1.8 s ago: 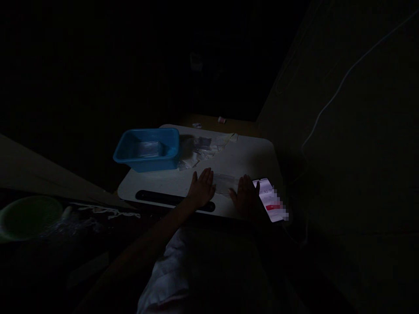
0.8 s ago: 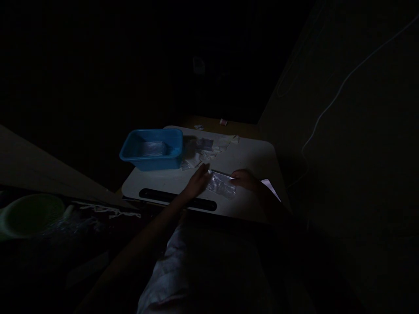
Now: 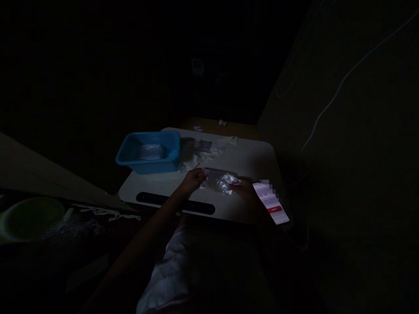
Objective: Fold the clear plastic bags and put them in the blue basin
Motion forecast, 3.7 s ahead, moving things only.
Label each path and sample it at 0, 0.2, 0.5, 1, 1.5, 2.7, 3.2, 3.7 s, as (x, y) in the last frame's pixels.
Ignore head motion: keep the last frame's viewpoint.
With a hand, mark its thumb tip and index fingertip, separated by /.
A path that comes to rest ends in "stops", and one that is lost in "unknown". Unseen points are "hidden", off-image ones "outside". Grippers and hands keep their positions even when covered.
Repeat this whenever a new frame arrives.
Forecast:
left hand: (209, 175)/(205, 178) (211, 179)/(209, 180) (211, 180)/(206, 185) (212, 180)/(207, 185) (214, 176)/(211, 181) (214, 183)/(213, 185) stops
right hand: (229, 185)/(228, 184) (230, 183)/(228, 182) (232, 182)/(230, 183) (230, 184)/(228, 183) (227, 181)/(226, 182) (222, 186)/(221, 187) (222, 189)/(219, 184) (222, 187)/(225, 190)

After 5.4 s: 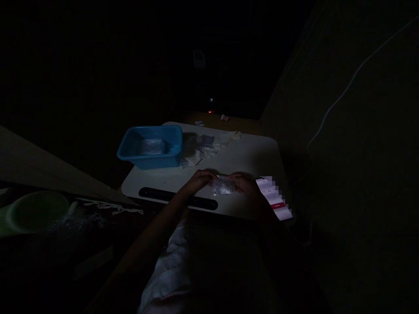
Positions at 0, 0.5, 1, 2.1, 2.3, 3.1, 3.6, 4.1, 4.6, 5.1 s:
left hand: (213, 179)/(217, 180) (214, 179)/(219, 170) stops

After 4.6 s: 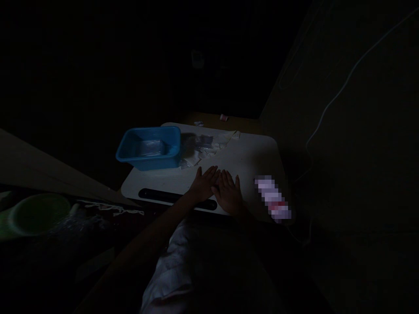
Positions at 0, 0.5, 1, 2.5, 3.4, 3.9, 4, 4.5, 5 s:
right hand: (212, 187)/(218, 174) (213, 187)/(221, 174) (213, 186)/(221, 174) (228, 173)/(227, 178) (227, 175)/(228, 179) (228, 174)/(228, 177) (228, 174)/(228, 177) (230, 175)/(228, 177) (232, 174)/(230, 178)

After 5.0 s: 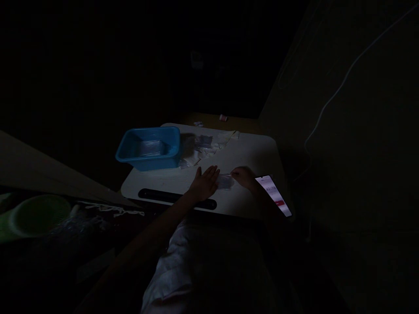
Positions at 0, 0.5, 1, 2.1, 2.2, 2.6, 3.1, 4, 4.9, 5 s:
right hand: (232, 174)/(229, 177) (237, 172)/(232, 168) (214, 187)/(217, 172) (214, 187)/(219, 173) (215, 186)/(221, 174) (220, 185)/(228, 173) (234, 185)/(236, 175) (235, 190)/(229, 186) (225, 190)/(223, 182) (225, 191)/(223, 182)

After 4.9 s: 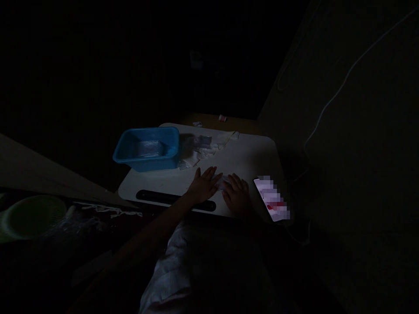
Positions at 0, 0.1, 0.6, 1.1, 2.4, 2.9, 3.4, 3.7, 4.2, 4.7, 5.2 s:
clear plastic bag: (223, 183) (222, 185) (222, 184) (222, 183) (222, 183) (218, 182) (222, 183) (221, 179) (221, 174) (220, 173) (207, 151)
right hand: (224, 192)/(222, 184) (224, 193)/(222, 184) (223, 192)/(222, 184) (223, 193)/(222, 184) (227, 192)/(225, 180) (225, 183)/(225, 176) (225, 183)/(226, 184) (226, 178)/(229, 180) (228, 172)/(228, 176) (228, 172)/(227, 175) (217, 151)/(219, 155)

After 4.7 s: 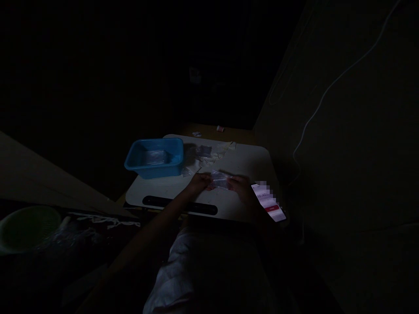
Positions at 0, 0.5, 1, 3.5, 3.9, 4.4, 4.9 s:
clear plastic bag: (220, 179) (208, 158) (161, 142) (155, 160) stops
left hand: (216, 179)/(213, 182) (187, 158)/(191, 153) (140, 151)/(145, 149) (155, 157)/(157, 157) (158, 138)/(161, 136) (214, 174)/(217, 165) (210, 160)/(208, 157)
right hand: (227, 178)/(226, 181) (217, 159)/(219, 162) (174, 143)/(176, 144) (164, 162)/(160, 158) (184, 137)/(180, 136) (227, 171)/(224, 165) (223, 172)/(220, 167)

